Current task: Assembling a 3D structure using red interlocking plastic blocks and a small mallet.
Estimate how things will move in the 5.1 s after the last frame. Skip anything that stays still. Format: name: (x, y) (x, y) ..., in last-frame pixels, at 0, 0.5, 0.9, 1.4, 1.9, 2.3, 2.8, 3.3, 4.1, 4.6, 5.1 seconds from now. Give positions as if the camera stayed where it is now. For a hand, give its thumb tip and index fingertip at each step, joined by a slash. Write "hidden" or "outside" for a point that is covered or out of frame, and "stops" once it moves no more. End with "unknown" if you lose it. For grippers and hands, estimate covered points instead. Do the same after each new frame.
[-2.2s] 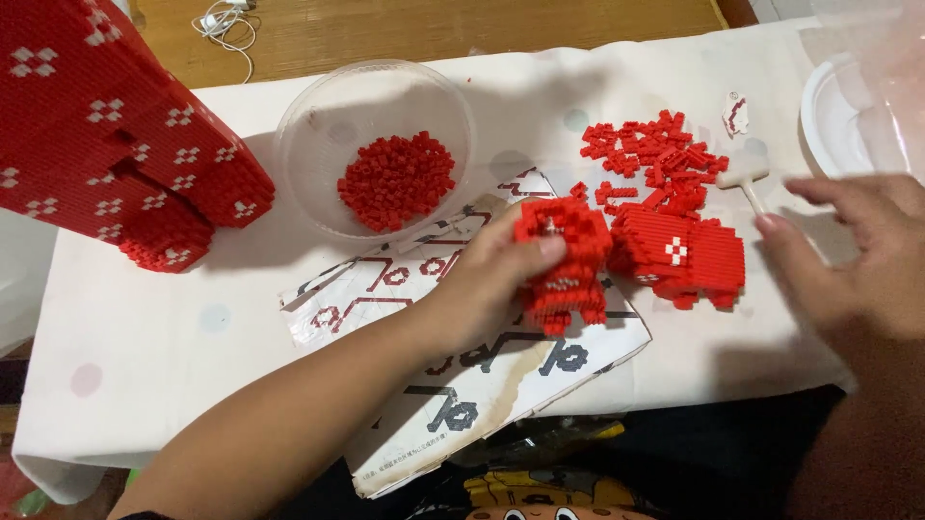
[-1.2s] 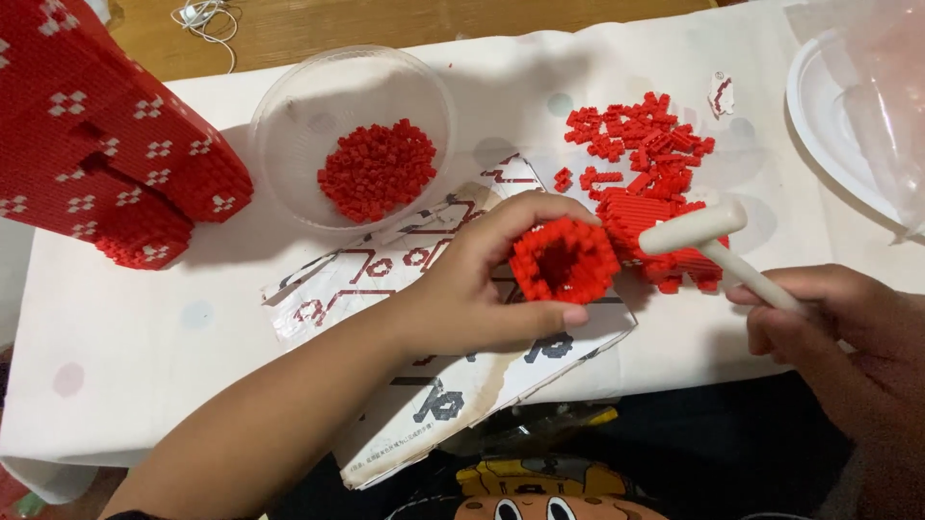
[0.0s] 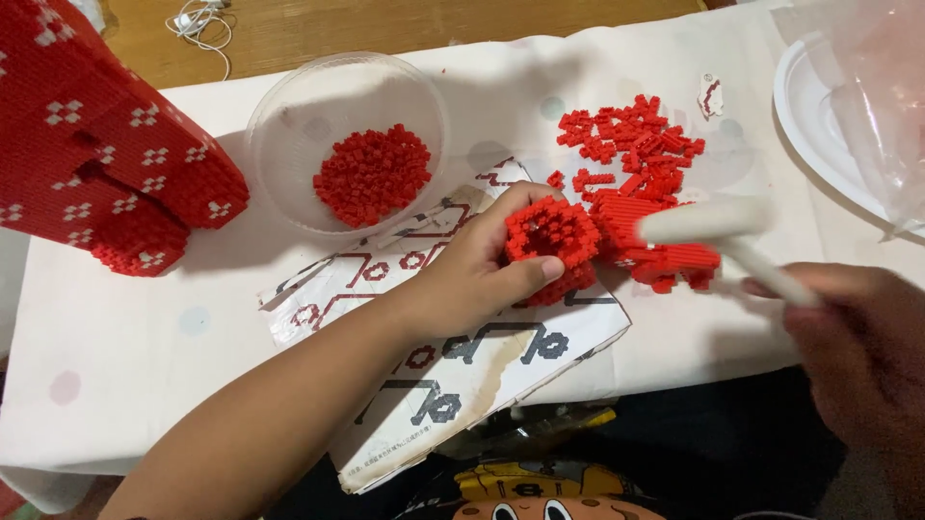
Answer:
hollow red block assembly: (554, 248) (553, 250) (560, 244) (545, 234) (544, 246) (550, 255) (556, 246) (561, 247) (563, 249) (565, 263) (559, 267)
hollow red block assembly with white flower: (650, 243) (650, 243) (650, 243) (650, 243) (666, 228) (663, 231) (640, 240) (652, 234) (663, 246) (657, 251) (654, 255)
small white mallet: (737, 248) (687, 265) (782, 169) (745, 208) stops
left hand: (548, 268)/(566, 215) (550, 269)/(568, 212) (563, 283)/(571, 211) (562, 294)/(567, 199) (550, 307)/(567, 211) (556, 315)/(575, 226) (563, 290)/(574, 183) (556, 286)/(570, 195) (559, 298)/(580, 208) (559, 325)/(576, 231) (551, 327)/(577, 234)
right hand: (802, 307)/(779, 285) (745, 302)/(720, 310) (824, 219)/(817, 200) (678, 288)/(713, 182) (639, 283)/(710, 182) (641, 297)/(719, 206) (653, 315)/(678, 195) (651, 267)/(672, 184) (664, 299)/(688, 228) (647, 305)/(683, 231) (642, 310)/(682, 238)

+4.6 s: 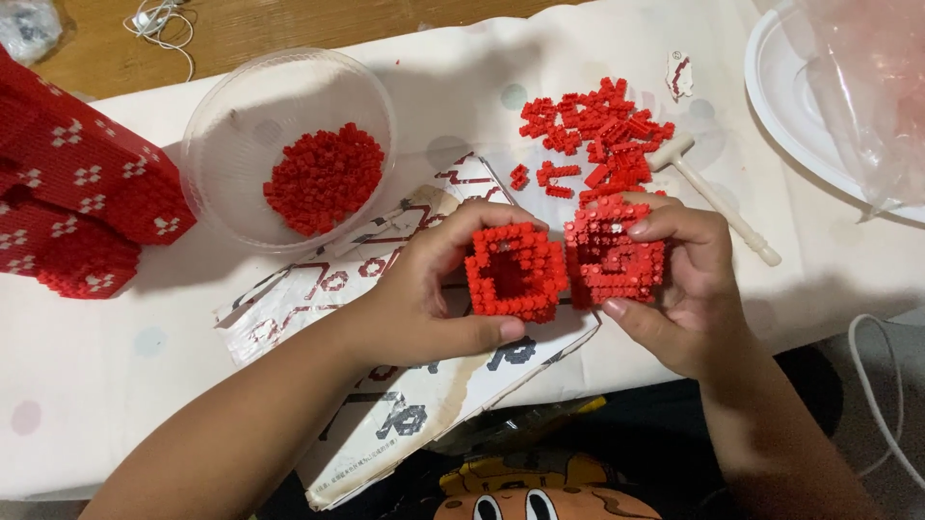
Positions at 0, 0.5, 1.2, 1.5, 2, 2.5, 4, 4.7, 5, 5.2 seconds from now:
hollow red block assembly: (516, 272) (509, 277) (515, 286) (513, 286) (511, 283) (507, 275) (520, 285) (524, 289) stops
hollow red block assembly with white flower: (614, 253) (611, 257) (615, 259) (613, 258) (613, 257) (614, 257) (621, 275) (629, 273) (618, 275) (620, 277)
left hand: (513, 338)/(526, 237) (505, 341)/(527, 241) (509, 357)/(534, 247) (506, 356)/(531, 248) (507, 351)/(531, 247) (512, 341)/(525, 236) (518, 350)/(533, 245) (521, 352)/(544, 246) stops
right hand: (613, 307)/(643, 229) (609, 312)/(642, 236) (611, 316)/(646, 241) (612, 317)/(643, 238) (613, 315)/(647, 235) (612, 311)/(644, 235) (606, 321)/(660, 207) (612, 320)/(623, 266) (614, 333)/(630, 216) (616, 332)/(635, 215)

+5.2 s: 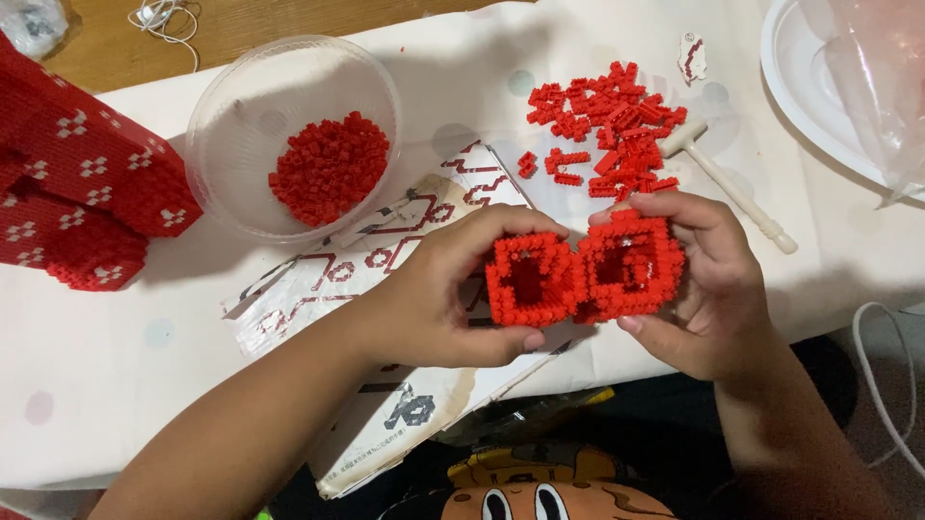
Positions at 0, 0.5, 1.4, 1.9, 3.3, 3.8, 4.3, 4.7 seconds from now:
hollow red block assembly: (535, 279) (536, 279) (532, 274) (535, 275) (537, 273) (526, 258) (482, 217) (488, 231)
hollow red block assembly with white flower: (630, 266) (631, 264) (634, 268) (634, 269) (633, 269) (634, 230) (604, 243) (579, 225)
left hand: (527, 347)/(555, 239) (531, 349)/(554, 237) (530, 342)/(547, 239) (534, 343)/(549, 239) (532, 343)/(557, 228) (531, 330)/(535, 213) (502, 272)/(489, 169) (513, 298)/(498, 188)
right hand: (625, 323)/(646, 203) (630, 316)/(644, 200) (622, 316)/(625, 238) (618, 320)/(641, 207) (617, 320)/(641, 203) (661, 288)/(701, 156) (642, 262)/(637, 161) (600, 167)/(604, 165)

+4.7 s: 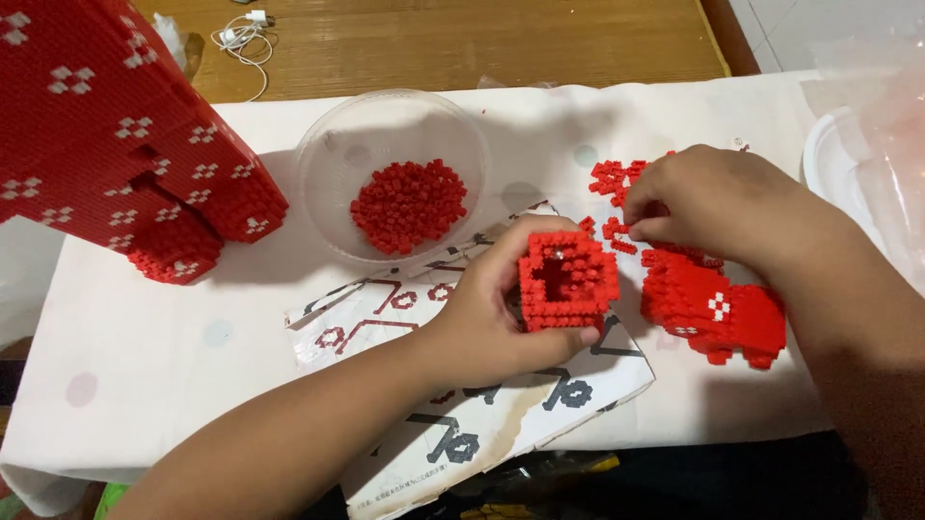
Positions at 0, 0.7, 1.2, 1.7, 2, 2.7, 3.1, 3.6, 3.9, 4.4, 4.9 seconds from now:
hollow red block assembly: (567, 282) (587, 302) (589, 315) (591, 336) (587, 339) (589, 340) (587, 340) (587, 338) stops
left hand: (582, 345)/(582, 245) (603, 366)/(605, 245) (590, 369)/(594, 267) (573, 347)/(608, 285) (571, 351)/(609, 288) (570, 349)/(608, 294) (570, 348)/(608, 293) (574, 344)/(608, 292) (575, 341)/(604, 285) (580, 339)/(603, 282) (584, 346)/(604, 284)
right hand: (649, 238)/(652, 236) (633, 350)/(633, 334) (627, 376)/(628, 362) (607, 405)/(630, 401) (613, 417)/(630, 416) (616, 423)/(642, 422) (615, 420)/(629, 414) (609, 404)/(617, 357) (613, 390)/(612, 364) (612, 393)/(608, 374) (607, 396)/(608, 387)

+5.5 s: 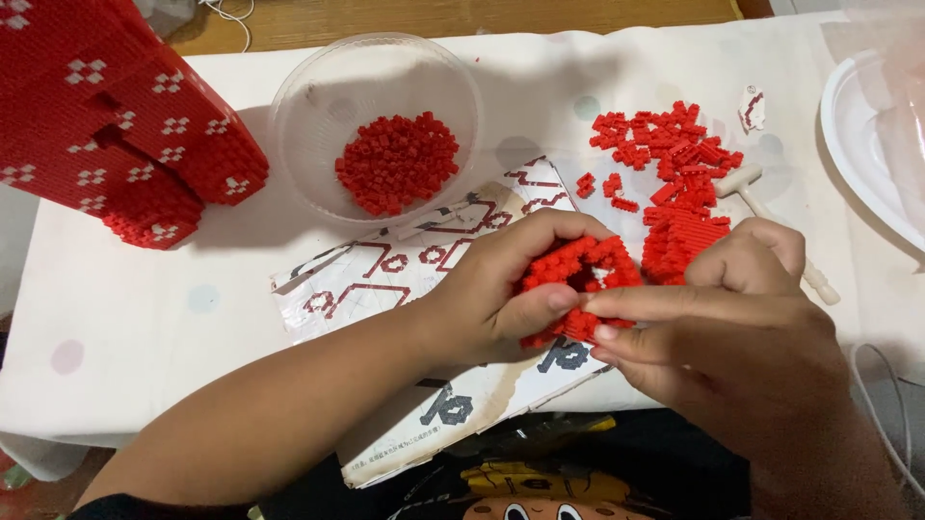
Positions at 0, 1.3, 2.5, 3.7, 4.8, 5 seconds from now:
hollow red block assembly: (578, 292) (572, 266) (622, 286) (588, 269) stops
hollow red block assembly with white flower: (685, 246) (685, 246) (685, 246) (714, 264) (677, 275) (678, 276)
left hand: (570, 295)/(597, 243) (529, 199)/(597, 221) (589, 272)/(615, 221) (555, 327)/(614, 224) (552, 323)/(606, 228) (554, 325)/(606, 231)
right hand: (603, 353)/(601, 338) (591, 332)/(625, 197) (620, 375)/(639, 246) (682, 310)/(710, 216) (652, 333)/(694, 236) (652, 333)/(692, 237)

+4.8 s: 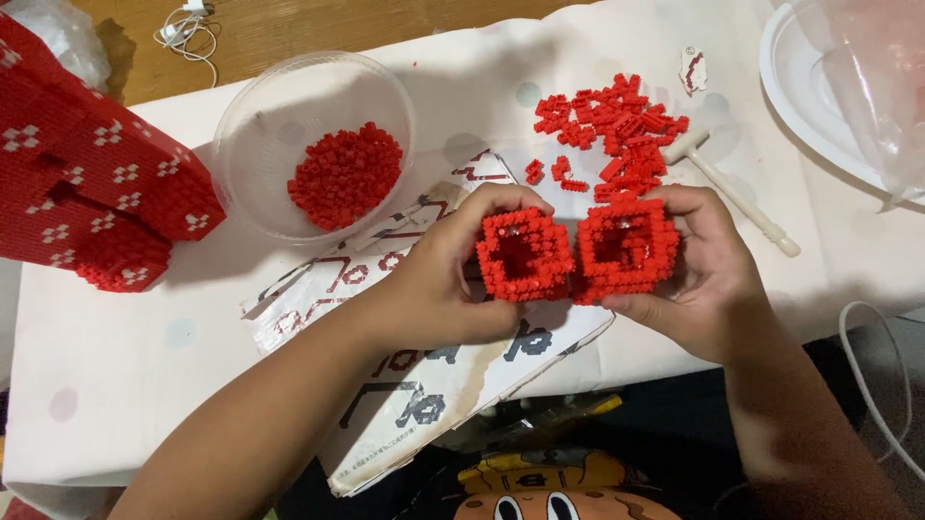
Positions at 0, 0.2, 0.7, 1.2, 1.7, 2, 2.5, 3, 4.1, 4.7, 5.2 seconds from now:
hollow red block assembly: (525, 257) (526, 259) (526, 255) (524, 256) (530, 263) (532, 271) (529, 269) (529, 269) (503, 262) (521, 261) (523, 265)
hollow red block assembly with white flower: (626, 250) (628, 250) (648, 243) (652, 230) (635, 253) (633, 256) (630, 260) (629, 261) (640, 222) stops
small white mallet: (727, 189) (727, 189) (727, 189) (727, 189) (727, 189) (727, 189) (727, 189) (727, 189) (727, 189) (797, 156) (607, 299)
left hand: (506, 312)/(541, 213) (507, 314)/(542, 216) (505, 310)/(541, 211) (510, 313)/(534, 222) (510, 320)/(544, 227) (511, 328)/(549, 236) (512, 326)/(550, 231) (512, 325)/(550, 231) (452, 195)/(536, 216) (490, 278)/(535, 232) (484, 274)/(542, 214)
right hand: (614, 310)/(644, 209) (614, 310)/(642, 210) (639, 276)/(655, 173) (659, 286)/(667, 184) (625, 320)/(657, 202) (631, 329)/(650, 206) (626, 329)/(650, 208) (625, 327)/(648, 208) (702, 230)/(715, 154) (874, 208)/(873, 193) (719, 311)/(677, 276)

